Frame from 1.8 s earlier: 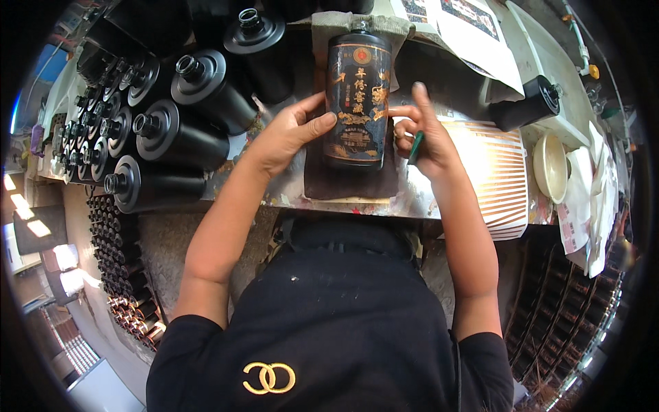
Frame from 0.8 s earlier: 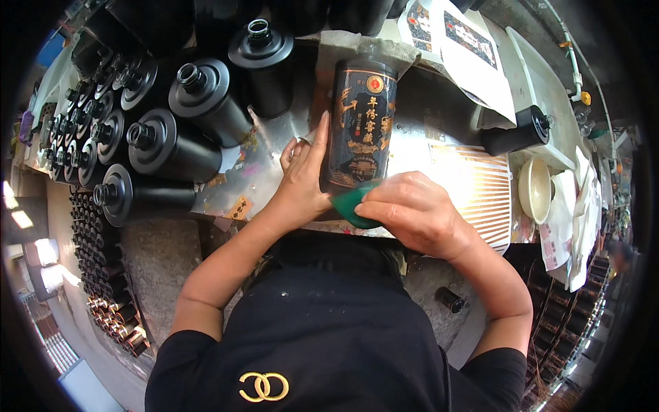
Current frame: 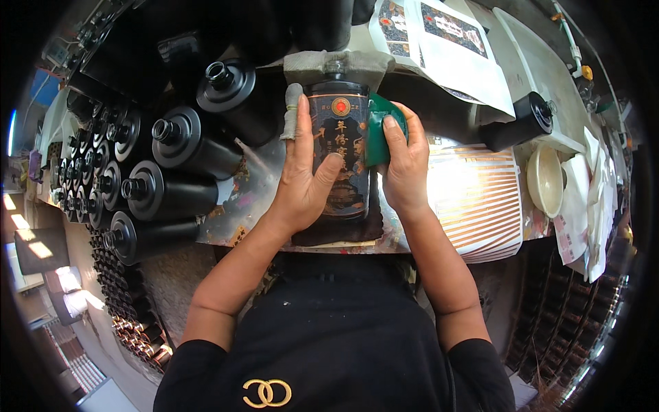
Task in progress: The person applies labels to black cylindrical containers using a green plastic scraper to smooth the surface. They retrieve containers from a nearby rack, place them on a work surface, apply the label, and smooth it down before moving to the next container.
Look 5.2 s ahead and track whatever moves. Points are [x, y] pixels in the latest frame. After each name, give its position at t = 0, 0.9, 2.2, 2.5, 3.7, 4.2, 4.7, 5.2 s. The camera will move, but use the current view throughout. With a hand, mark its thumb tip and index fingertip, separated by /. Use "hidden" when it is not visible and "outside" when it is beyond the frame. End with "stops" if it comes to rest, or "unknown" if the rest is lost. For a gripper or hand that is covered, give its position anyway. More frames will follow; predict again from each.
green plastic scraper: [384, 130] [382, 170] [486, 91] [520, 4] outside outside outside outside
small grey-white rag: [291, 111] hidden [247, 166] [261, 186] hidden hidden hidden outside
left hand: [342, 157]/[298, 101] [307, 101]/[339, 117] [276, 197]/[257, 171] [287, 205]/[270, 180] unknown
right hand: [388, 118]/[384, 108] [384, 163]/[390, 147] [492, 44]/[484, 64] outside outside outside outside outside

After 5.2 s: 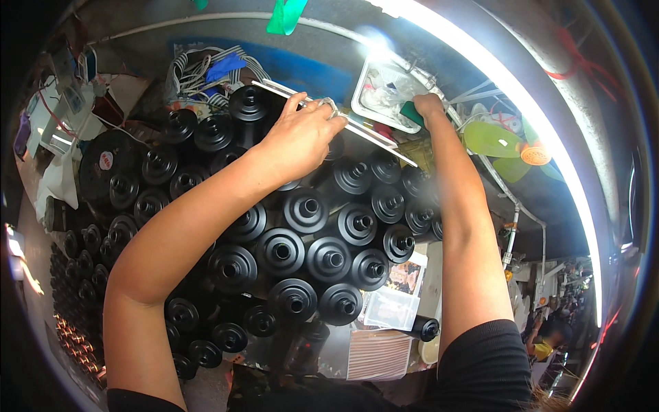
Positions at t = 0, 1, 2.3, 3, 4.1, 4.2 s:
green plastic scraper: [413, 112] [425, 200] [247, 80] [239, 37] [284, 34] [285, 34]
small grey-white rag: [325, 105] [205, 89] hidden hidden hidden hidden
copper-striped white sheet stack: [338, 121] [307, 100] [221, 75] stops
tote bag with striped handles: [214, 76] [214, 76] [202, 86] [203, 71] [224, 67] [224, 67]
left hand: [319, 135]/[343, 118] [183, 110]/[198, 103] [160, 101]/[169, 97] [150, 105]/[157, 98] [159, 91]/[168, 80] [161, 93]/[171, 82]
right hand: [416, 99]/[418, 102] [402, 142]/[416, 146] [228, 75]/[224, 40] [231, 11]/[234, 4] [262, 10]/[270, 7] [262, 13]/[268, 10]

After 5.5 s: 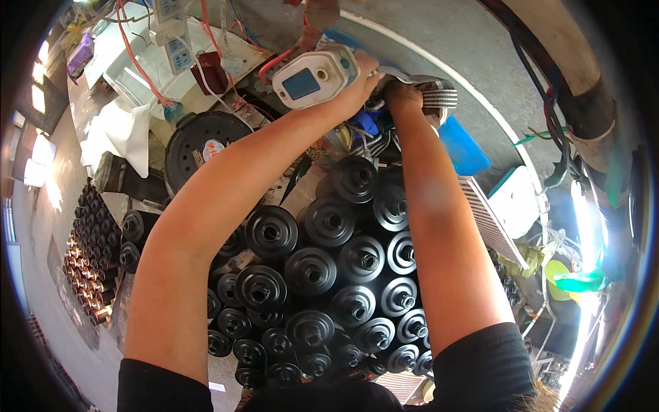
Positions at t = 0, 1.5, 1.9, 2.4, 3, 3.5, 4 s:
green plastic scraper: hidden [415, 126] [414, 131] [403, 131] [389, 124] [387, 127] [399, 123]
tote bag with striped handles: [383, 113] [390, 117] [393, 121] [390, 120] [389, 121] [388, 126] [383, 124]
left hand: [382, 77]/[376, 68] [363, 71]/[355, 62] [365, 70]/[357, 62] [366, 74]/[359, 61] [369, 78]/[364, 69] [378, 83]/[373, 73] [377, 77]/[371, 60]
right hand: [385, 89]/[389, 82] [395, 95]/[399, 87] [393, 101]/[394, 87] [390, 107]/[385, 98] [365, 92]/[367, 81] [363, 105]/[361, 83] [379, 82]/[376, 68]

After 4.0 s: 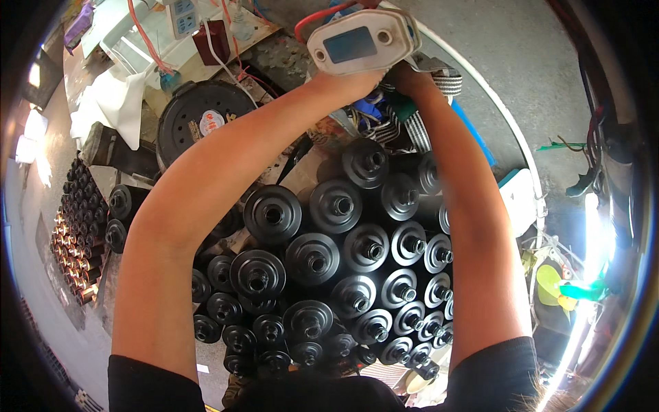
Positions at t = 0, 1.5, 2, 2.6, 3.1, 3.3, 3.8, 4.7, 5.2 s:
green plastic scraper: [405, 109] [421, 106] [413, 140] [450, 159] [413, 124] [396, 131] [410, 126] hidden hidden
small grey-white rag: hidden hidden [338, 114] [326, 122] [337, 116] [336, 115] [335, 114] [322, 103] [331, 105]
tote bag with striped handles: [391, 108] [388, 102] [385, 99] [381, 110] [379, 106] [377, 103] [376, 108] [374, 106] [374, 102]
white cable with plug: hidden hidden hidden [405, 161] [393, 148] [393, 148] [393, 148] [393, 148] hidden
left hand: [394, 59]/[389, 42] [333, 130]/[357, 122] [323, 142]/[326, 140] [310, 146]/[324, 143] [315, 141]/[338, 139] [318, 142]/[337, 141] [314, 141]/[340, 137] [302, 131]/[330, 130] [310, 135]/[333, 132]
right hand: [388, 65]/[386, 51] [407, 73]/[405, 61] [381, 109]/[380, 101] [413, 149]/[409, 146] [385, 93]/[381, 83] [376, 108]/[372, 99] [377, 104]/[374, 93] [376, 98]/[374, 93] [325, 60]/[322, 54]

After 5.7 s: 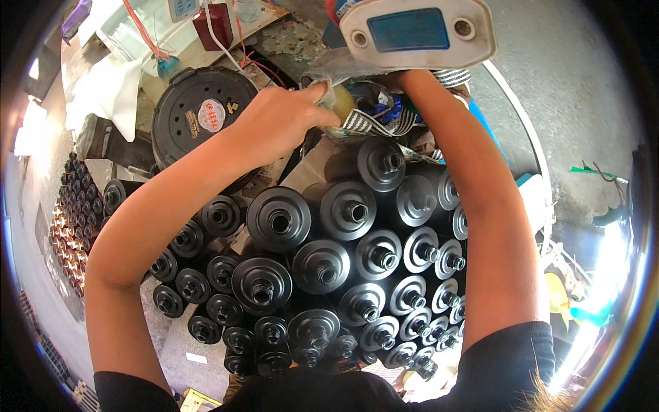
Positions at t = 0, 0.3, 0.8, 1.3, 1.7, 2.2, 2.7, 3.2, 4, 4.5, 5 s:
green plastic scraper: hidden hidden hidden hidden hidden [436, 138] [431, 126] [426, 114] [440, 150] [448, 176] [456, 196]
small grey-white rag: [324, 95] [324, 96] [318, 93] [333, 83] [342, 98] [344, 104] [352, 90] [357, 85] [358, 100] hidden hidden
tote bag with striped handles: [383, 103] [382, 103] [382, 106] [398, 108] [396, 105] [397, 106] [402, 101] [407, 103] [402, 111] [418, 110] [403, 107]
left hand: [302, 123]/[336, 122] [305, 129]/[337, 126] [299, 120]/[332, 118] [314, 110]/[345, 112] [317, 123]/[347, 126] [319, 131]/[352, 132] [329, 115]/[361, 119] [335, 110]/[368, 112] [340, 132]/[365, 130] [409, 112]/[412, 103] [404, 123]/[408, 103]
right hand: [366, 51]/[355, 34] [350, 66]/[343, 50] [358, 53]/[351, 37] [396, 61]/[389, 42] [366, 88]/[361, 70] [401, 121]/[397, 108] [374, 77]/[375, 61] [396, 103]/[397, 92] [363, 65]/[369, 52] [415, 158]/[420, 149] [432, 172]/[423, 166]

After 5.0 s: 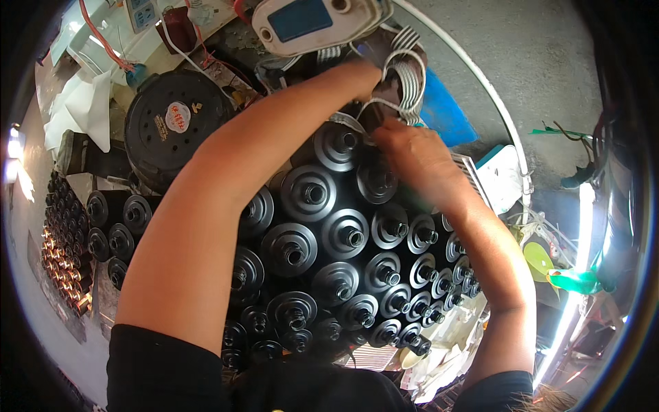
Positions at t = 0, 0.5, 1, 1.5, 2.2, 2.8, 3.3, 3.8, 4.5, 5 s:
green plastic scraper: [421, 169] [431, 194] [453, 215] [463, 216] [466, 219] [469, 213] [466, 210] [465, 209] [436, 189] [457, 359]
tote bag with striped handles: [360, 88] [359, 82] [372, 96] [380, 92] [381, 92] [376, 90] [373, 85] [375, 84] [341, 91] [360, 228]
dark green plastic scraper: hidden hidden hidden hidden hidden hidden hidden hidden [318, 96] [314, 314]
left hand: [365, 104]/[368, 84] [335, 69]/[357, 48] [380, 89]/[374, 91] [352, 86]/[351, 83] [376, 97]/[372, 97] [368, 106]/[365, 105] [346, 103]/[344, 102] [374, 71]/[364, 58] [298, 90]/[302, 76] [320, 333]/[315, 270]
right hand: [393, 148]/[383, 143] [395, 147]/[392, 133] [416, 167]/[418, 154] [436, 160]/[438, 157] [448, 162]/[445, 163] [447, 155]/[443, 153] [445, 155]/[440, 151] [444, 150]/[436, 146] [411, 141]/[394, 115] [490, 271]/[455, 282]

